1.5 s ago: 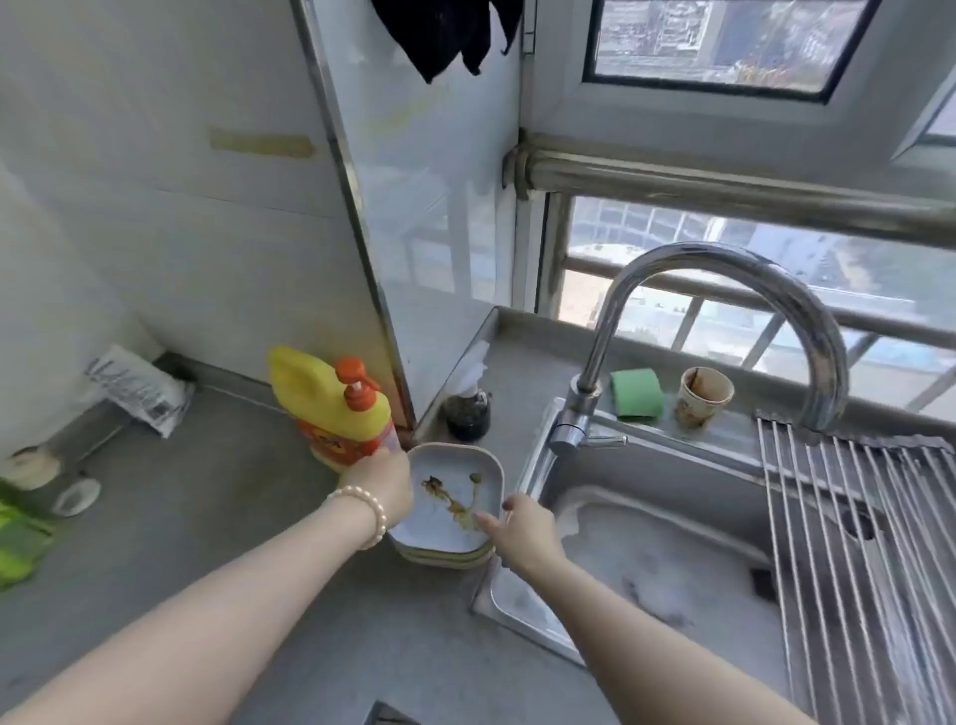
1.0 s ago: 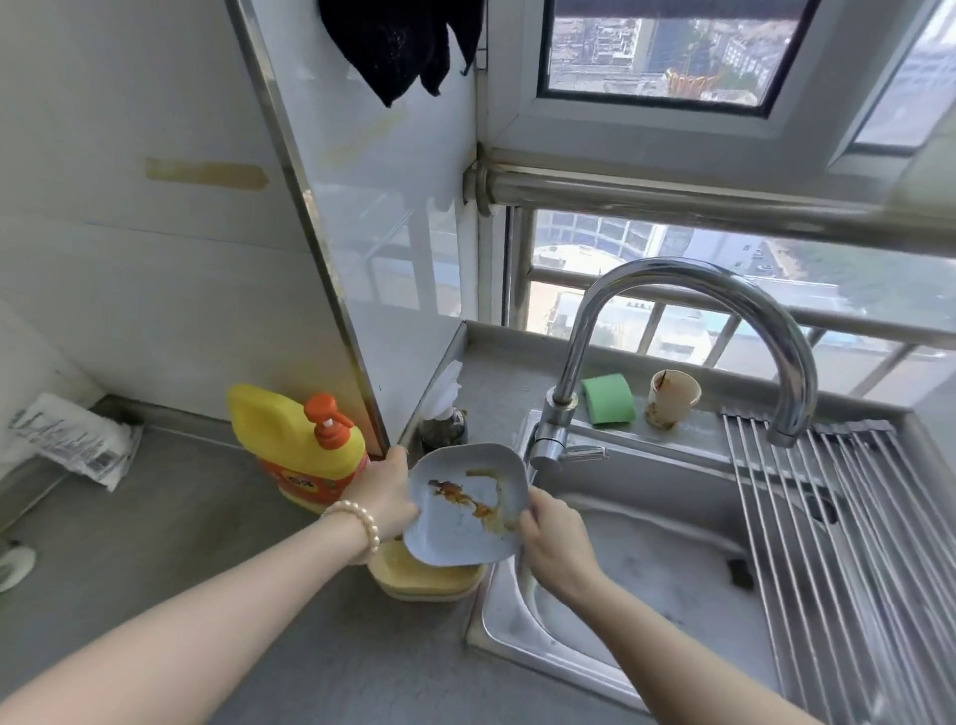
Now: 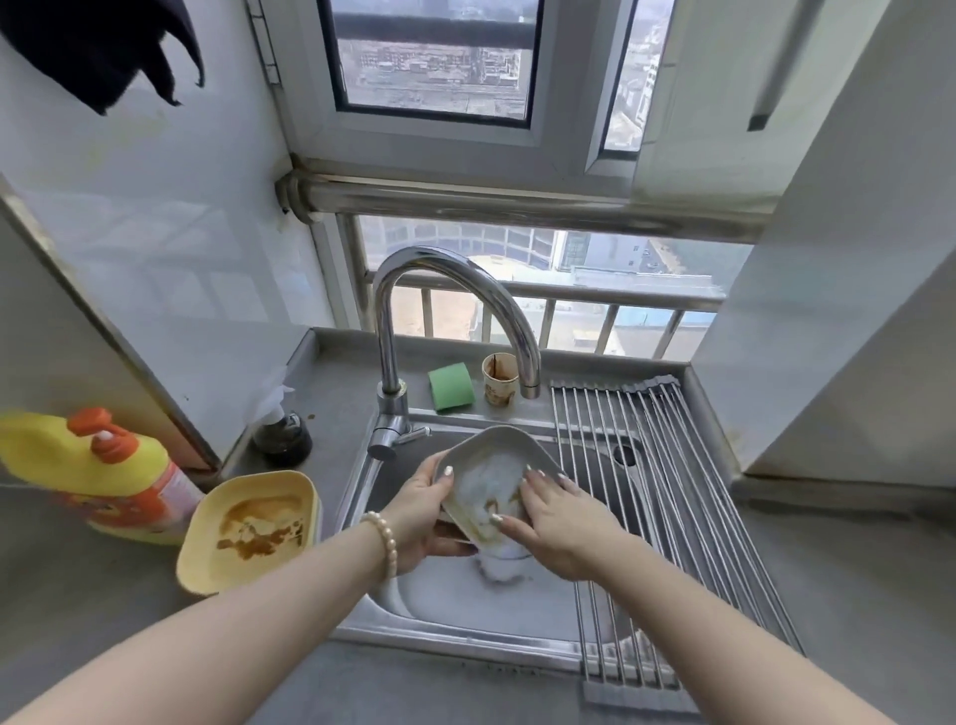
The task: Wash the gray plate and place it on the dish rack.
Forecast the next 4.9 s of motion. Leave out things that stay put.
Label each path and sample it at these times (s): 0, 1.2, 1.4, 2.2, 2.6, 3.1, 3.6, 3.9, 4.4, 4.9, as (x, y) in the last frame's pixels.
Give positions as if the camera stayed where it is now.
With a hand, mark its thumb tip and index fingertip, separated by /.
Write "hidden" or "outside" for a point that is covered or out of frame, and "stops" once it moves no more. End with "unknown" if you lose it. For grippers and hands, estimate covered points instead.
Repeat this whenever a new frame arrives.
gray square plate: (499, 489) (487, 482) (519, 476) (476, 458) (461, 477) (487, 478) (465, 491) (491, 481) (464, 449) (484, 483)
left hand: (452, 472)/(467, 461) (441, 461)/(457, 452) (468, 463)/(481, 443) (441, 438)/(445, 413) (426, 473)/(440, 434) (452, 455)/(469, 449) (432, 453)/(440, 432) (463, 445)/(475, 463) (424, 428)/(467, 445) (438, 437)/(471, 465)
right hand: (494, 515)/(513, 472) (473, 507)/(516, 492) (436, 451)/(488, 429) (529, 506)/(514, 522) (495, 536)/(502, 520) (431, 560)/(471, 446) (488, 518)/(487, 518) (532, 425)/(516, 428) (472, 449)/(503, 400) (483, 402)/(500, 436)

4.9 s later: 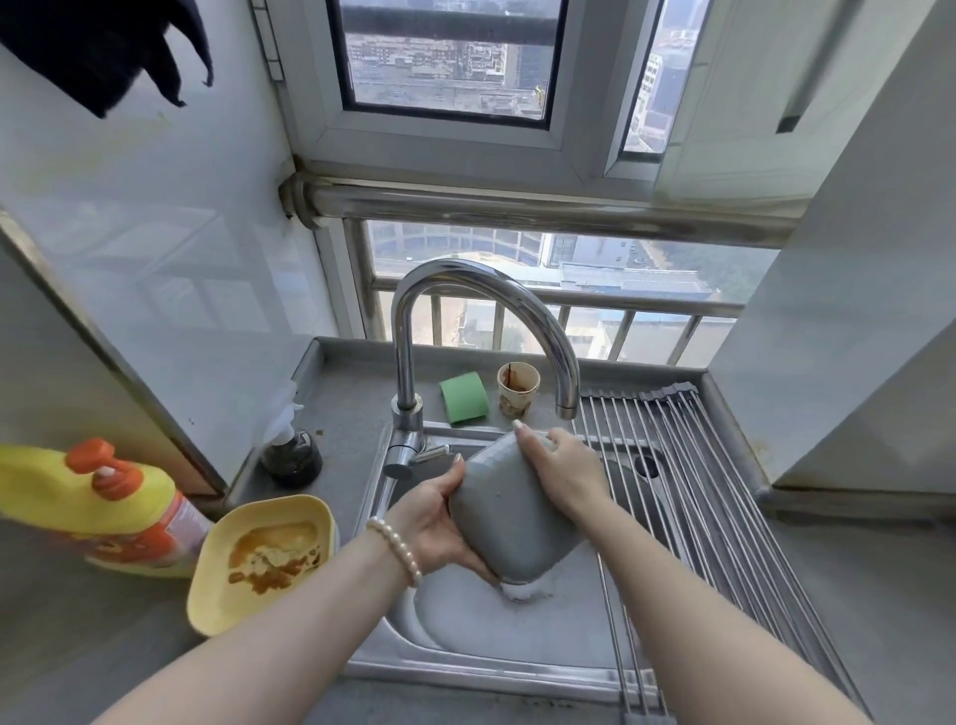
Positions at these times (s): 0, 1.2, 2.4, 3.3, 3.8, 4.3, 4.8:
gray square plate: (515, 507) (506, 469) (540, 499) (501, 525) (494, 556) (486, 547) (524, 515)
chrome faucet lever handle: (432, 453) (432, 453) (432, 453) (432, 453) (432, 453) (422, 464) (421, 470)
left hand: (464, 458)/(501, 488) (448, 456)/(466, 470) (493, 477)/(528, 486) (456, 504)/(474, 518) (444, 562)/(448, 547) (435, 558)/(444, 548) (487, 509)/(492, 525)
right hand: (512, 422)/(527, 455) (475, 518)/(471, 478) (475, 511)/(488, 455) (480, 588)/(475, 574) (486, 472)/(494, 452) (460, 479)/(442, 455) (513, 519)/(549, 528)

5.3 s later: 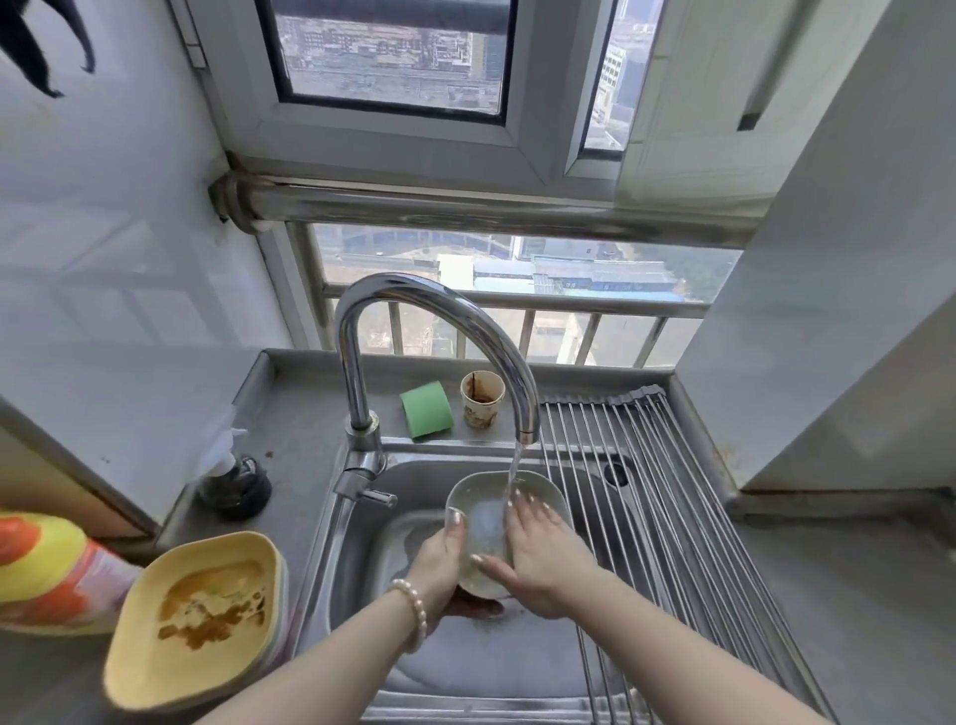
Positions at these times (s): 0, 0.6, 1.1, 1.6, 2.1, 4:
gray square plate: (505, 532) (486, 523) (497, 515) (510, 502) (485, 482) (481, 494)
left hand: (460, 508)/(489, 537) (441, 495)/(452, 476) (477, 467)/(466, 459) (526, 440)/(486, 473) (405, 452)/(424, 481) (434, 477)/(448, 476)
right hand: (479, 556)/(503, 494) (481, 596)/(480, 565) (496, 544)/(520, 546) (562, 445)/(545, 466) (440, 510)/(437, 461) (456, 500)/(479, 451)

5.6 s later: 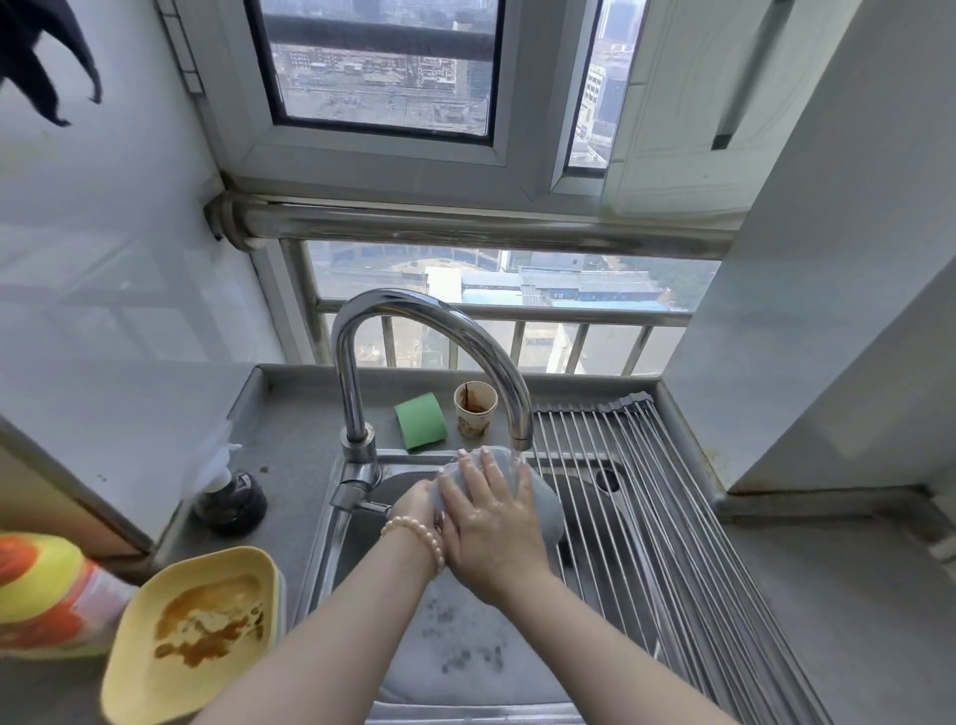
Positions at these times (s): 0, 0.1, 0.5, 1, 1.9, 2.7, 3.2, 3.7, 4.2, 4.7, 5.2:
gray square plate: hidden (486, 505) (491, 522) (496, 538) (493, 514) (501, 524) (510, 544) (506, 535) (496, 528) (485, 502) (499, 513)

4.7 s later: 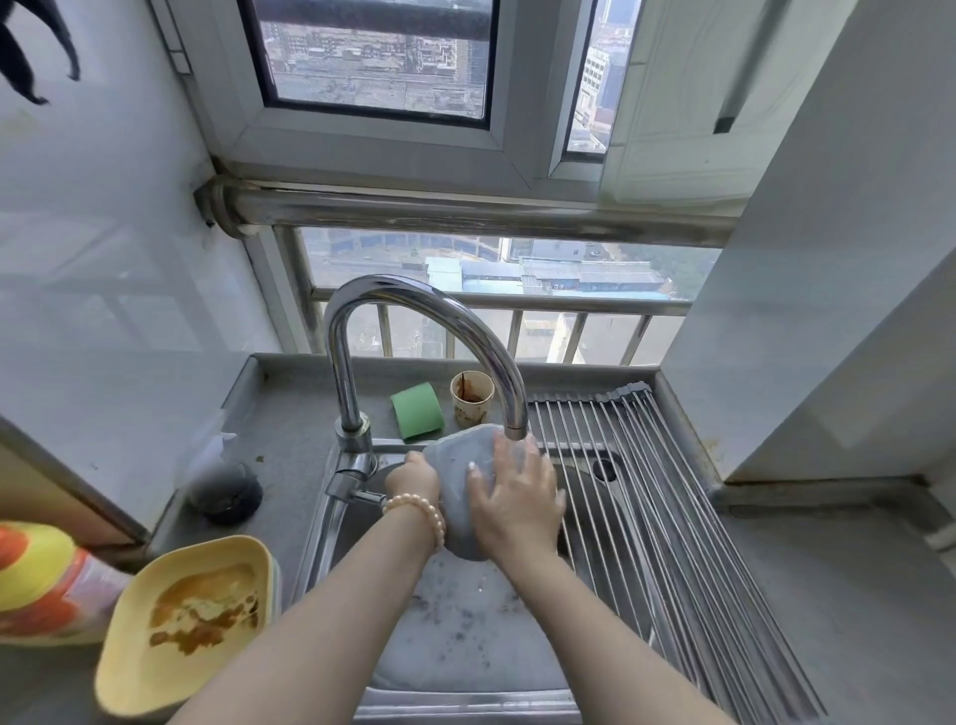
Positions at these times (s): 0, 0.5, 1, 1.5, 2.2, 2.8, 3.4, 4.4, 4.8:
gray square plate: (481, 492) (495, 503) (491, 496) (498, 496) (486, 474) (468, 467) (455, 481) (459, 483) (462, 485)
left hand: (409, 461)/(420, 479) (448, 469)/(461, 485) (444, 461)/(467, 464) (438, 472)/(466, 473) (431, 436)/(470, 465) (418, 428)/(437, 454) (443, 503)/(424, 464) (444, 503)/(439, 483) (453, 501)/(456, 487)
right hand: (474, 463)/(498, 435) (540, 429)/(523, 459) (490, 532)/(503, 516) (455, 529)/(461, 491) (435, 541)/(416, 489) (478, 563)/(482, 520) (496, 613)/(485, 578) (468, 560)/(470, 567) (528, 581)/(512, 557)

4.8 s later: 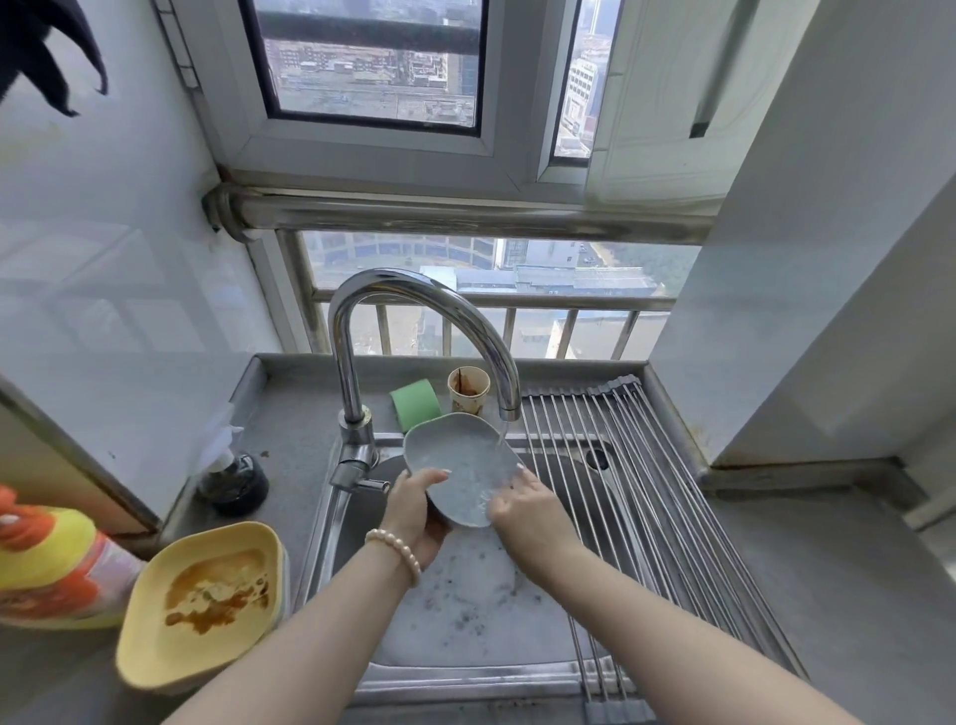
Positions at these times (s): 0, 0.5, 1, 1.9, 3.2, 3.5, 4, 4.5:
gray square plate: (460, 469) (466, 470) (453, 462) (466, 448) (496, 491) (497, 482) (482, 497) (490, 501)
left hand: (452, 483)/(455, 471) (438, 481)/(445, 463) (433, 479)/(441, 474) (458, 465)/(477, 460) (446, 470)/(472, 469) (432, 445)/(457, 455) (416, 460)/(426, 476) (444, 501)/(468, 506)
right hand: (524, 559)/(508, 537) (506, 533)/(504, 492) (485, 525)/(489, 503) (500, 517)/(494, 505) (444, 487)/(477, 445) (437, 497)/(433, 459) (462, 531)/(485, 565) (515, 449)/(533, 496)

